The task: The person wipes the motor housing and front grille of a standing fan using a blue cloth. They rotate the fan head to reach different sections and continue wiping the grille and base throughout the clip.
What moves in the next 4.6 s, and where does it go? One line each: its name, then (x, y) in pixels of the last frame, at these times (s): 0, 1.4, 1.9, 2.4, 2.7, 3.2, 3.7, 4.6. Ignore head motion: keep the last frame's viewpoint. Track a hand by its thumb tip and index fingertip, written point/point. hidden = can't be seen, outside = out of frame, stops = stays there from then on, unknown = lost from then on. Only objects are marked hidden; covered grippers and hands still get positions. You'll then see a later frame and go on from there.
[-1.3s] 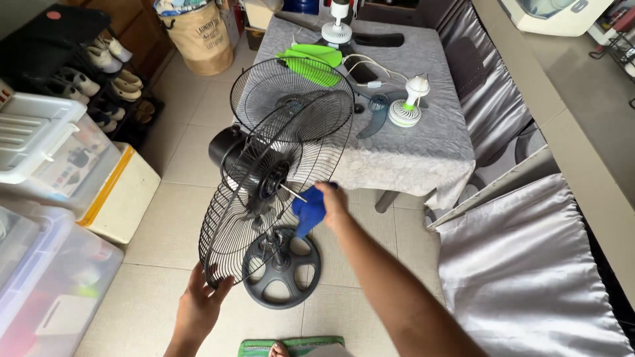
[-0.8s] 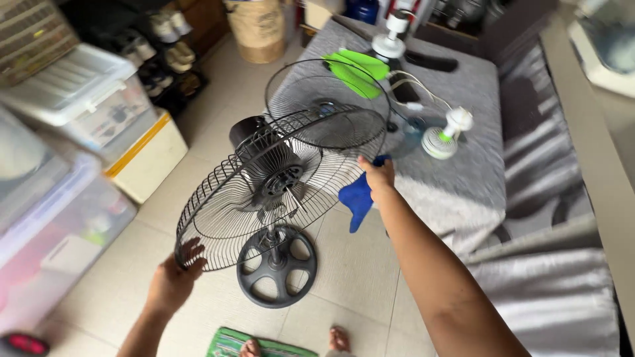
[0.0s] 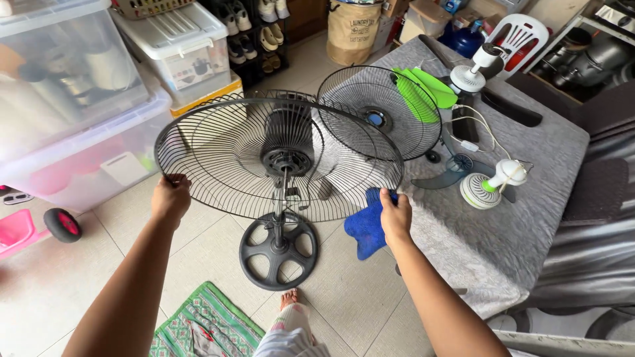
blue cloth: (368, 226) (263, 196) (243, 200) (336, 181) (318, 152) (284, 140) (295, 129) (337, 122)
left hand: (187, 181)/(186, 184) (189, 178)/(186, 176) (190, 177)/(189, 181) (189, 181)/(187, 182) (189, 178)/(187, 180) (190, 175)/(187, 174) (191, 178)/(188, 175) (193, 170)/(190, 168)
right hand: (384, 189)/(385, 201) (278, 186)/(282, 181) (246, 193)/(253, 190) (354, 169)/(357, 168) (315, 143)/(326, 142) (268, 154)/(264, 154) (283, 141)/(282, 133) (324, 124)/(343, 114)

